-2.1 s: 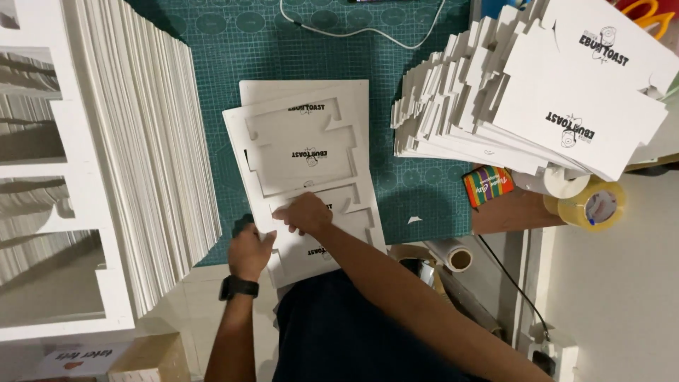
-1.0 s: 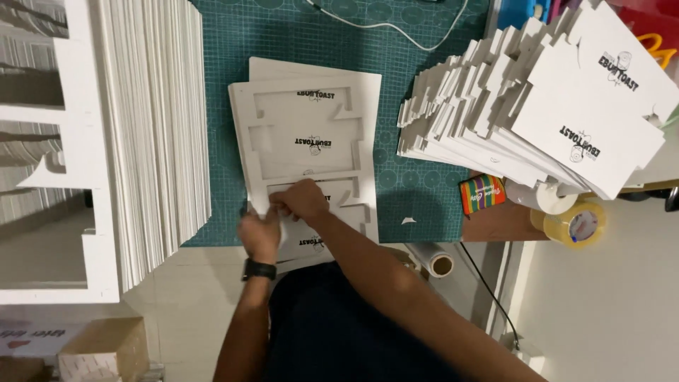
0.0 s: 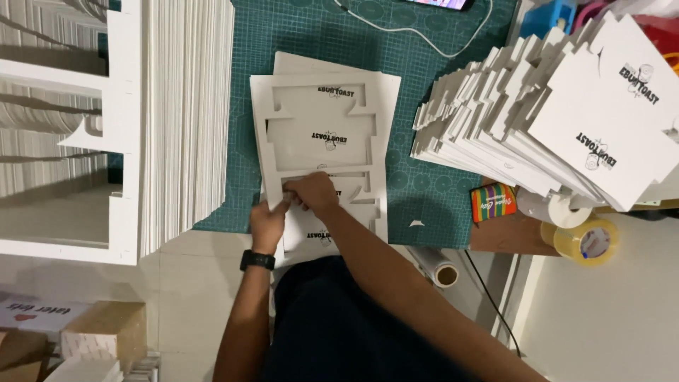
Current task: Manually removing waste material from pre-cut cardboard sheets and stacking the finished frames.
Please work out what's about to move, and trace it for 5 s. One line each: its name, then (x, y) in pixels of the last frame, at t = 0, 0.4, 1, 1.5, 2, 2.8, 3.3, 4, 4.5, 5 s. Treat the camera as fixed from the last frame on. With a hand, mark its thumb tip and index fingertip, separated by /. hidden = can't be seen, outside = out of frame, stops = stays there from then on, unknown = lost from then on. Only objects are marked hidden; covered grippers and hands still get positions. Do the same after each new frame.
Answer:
white cardboard waste frame: (321, 169) (321, 169) (339, 166) (337, 170) (342, 188) (344, 190) (372, 186) outside (3, 62) (20, 57)
left hand: (289, 198)/(288, 206) (293, 196)/(284, 206) (295, 201)/(290, 210) (327, 207)/(318, 218) (308, 223)/(285, 216) (295, 241)/(298, 188) (236, 243)/(263, 174) outside outside outside
right hand: (283, 186)/(292, 196) (299, 223)/(314, 226) (306, 224)/(313, 226) (369, 214)/(388, 156) (389, 231)/(390, 176) (402, 227)/(398, 185) (442, 254)/(474, 181) (131, 192)/(99, 84) (107, 166)/(106, 74) (110, 159)/(114, 70)

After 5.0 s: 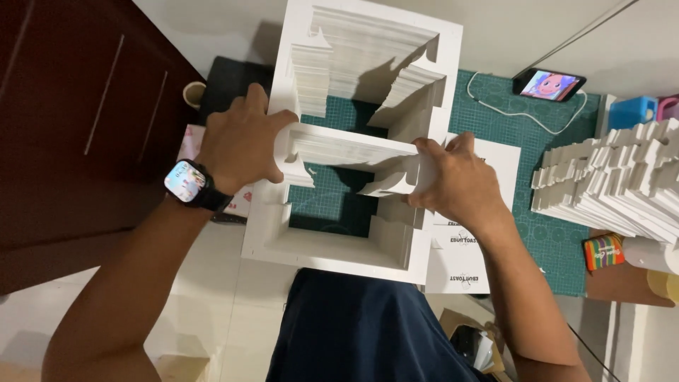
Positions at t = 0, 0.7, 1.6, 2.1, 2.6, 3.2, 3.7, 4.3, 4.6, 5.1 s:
white cardboard waste frame: (352, 139) (351, 140) (338, 141) stops
printed cardboard box cutouts: (459, 258) (459, 258) (464, 259) (446, 260) (498, 260) outside outside stops
pre-cut white cardboard sheets: (483, 202) (483, 202) (483, 202) (483, 202) (483, 202) (483, 202) (483, 202) (463, 211) (466, 214) (470, 214)
left hand: (279, 183)/(291, 124) (282, 182)/(292, 124) (249, 188)/(225, 80) (181, 235)/(178, 214) unknown
right hand: (408, 205)/(419, 147) (406, 204)/(414, 148) (498, 229)/(530, 222) (458, 279)/(452, 287) (540, 278)/(527, 277) outside (572, 250)/(559, 269) (497, 271)/(502, 259) (502, 268)/(505, 259) (507, 265)/(509, 259)

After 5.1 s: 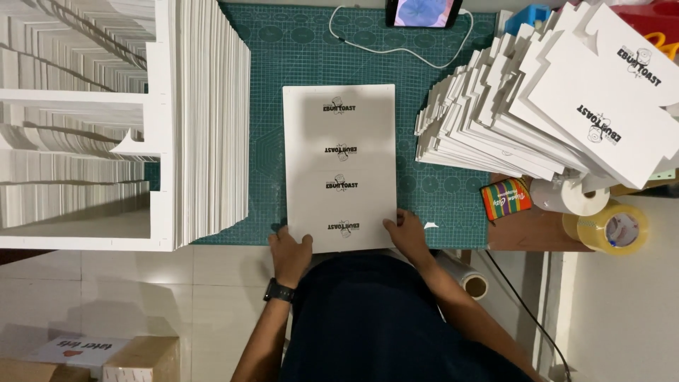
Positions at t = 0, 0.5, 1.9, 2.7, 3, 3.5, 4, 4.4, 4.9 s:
pre-cut white cardboard sheets: (341, 168) (340, 168) (342, 165) (350, 169) (337, 218) (331, 214) (338, 220) (340, 198) (340, 172)
left hand: (307, 237)/(287, 229) (303, 227)/(288, 225) (297, 223)/(285, 218) (300, 273)/(285, 293) (263, 284)/(265, 283) (241, 261)/(225, 267) (284, 250)/(276, 233) (272, 254)/(267, 261) (308, 207)/(299, 206)
right hand: (382, 219)/(395, 213) (385, 219)/(396, 213) (385, 217)/(395, 212) (424, 187)/(423, 172) (430, 168)/(425, 144) (447, 156)/(434, 182) (446, 169)/(430, 195) (497, 186)/(504, 122) (387, 184)/(387, 178)

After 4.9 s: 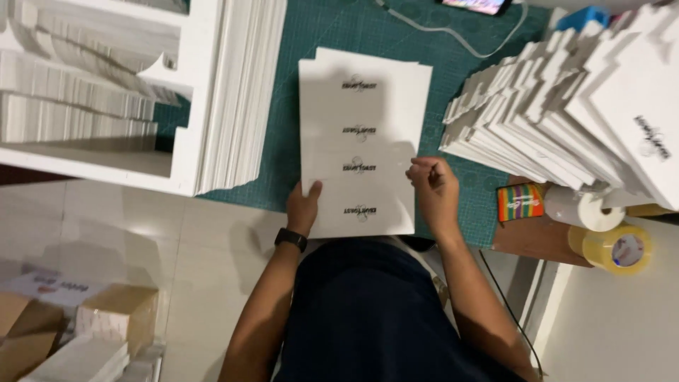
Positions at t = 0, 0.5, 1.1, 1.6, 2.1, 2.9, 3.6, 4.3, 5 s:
pre-cut white cardboard sheets: (359, 149) (361, 150) (363, 151) (356, 149) (343, 148) (354, 150) (352, 156) (351, 155) (355, 152)
left hand: (323, 178)/(311, 177) (327, 164)/(314, 170) (331, 178)/(311, 196) (313, 218)/(304, 222) (306, 207)/(301, 215) (313, 210)/(302, 212) (315, 214)/(304, 234) (320, 211)/(307, 224) (323, 223)/(303, 211)
right hand: (413, 167)/(414, 160) (328, 174)/(336, 191) (326, 178)/(333, 192) (325, 176)/(330, 190) (315, 218)/(332, 222) (310, 215)/(323, 222) (318, 217)/(332, 224) (323, 221)/(327, 222) (408, 197)/(413, 200)

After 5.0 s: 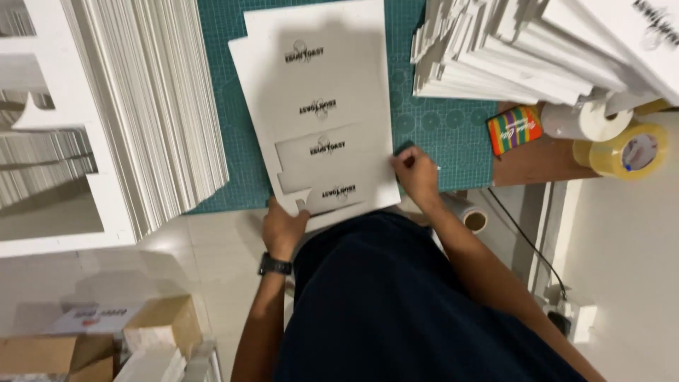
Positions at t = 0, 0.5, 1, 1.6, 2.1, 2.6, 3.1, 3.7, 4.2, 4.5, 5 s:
pre-cut white cardboard sheets: (320, 127) (313, 138) (313, 137) (309, 139) (311, 135) (310, 136) (312, 135) (312, 133) stops
left hand: (307, 213)/(285, 205) (303, 212)/(256, 178) (358, 156)/(295, 124) (356, 155)/(291, 125) (373, 195)/(334, 133) (374, 201)/(343, 144) (366, 194)/(343, 143) (361, 193)/(344, 142) (360, 198)/(344, 142) (364, 201)/(344, 142) (345, 183)/(342, 142)
right hand: (390, 160)/(397, 160) (372, 151)/(376, 150) (370, 149)/(375, 147) (365, 160)/(372, 155) (373, 190)/(380, 196) (351, 190)/(369, 192) (356, 188)/(380, 185) (353, 186)/(375, 182) (368, 172)/(362, 185) (369, 173)/(363, 191) (369, 172)/(356, 178)

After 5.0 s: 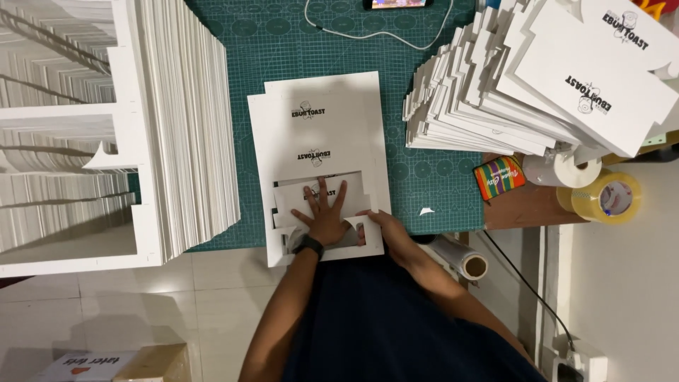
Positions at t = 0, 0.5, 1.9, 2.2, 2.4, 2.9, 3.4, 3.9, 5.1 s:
pre-cut white cardboard sheets: (316, 171) (318, 174) (323, 165) (322, 168) (321, 170) (320, 170) (340, 124) (306, 166) (329, 168)
printed cardboard box cutouts: (321, 212) (324, 212) (330, 256) (566, 222) (636, 133) (594, 70) (575, 69) stops
left hand: (345, 221)/(343, 184) (325, 241)/(322, 232) (319, 200)/(316, 192) (325, 222)/(321, 221) (328, 239)/(328, 231) (332, 253)/(326, 246) (337, 190)/(339, 159) (328, 259)/(333, 155) (291, 242)/(285, 239)
right hand: (367, 210)/(355, 216) (384, 199)/(360, 210) (355, 246)/(357, 240) (585, 191)/(598, 193) (628, 192)/(635, 141) (613, 88)/(588, 92) (464, 197)/(454, 195) (405, 212)/(394, 194) (361, 206)/(378, 200)

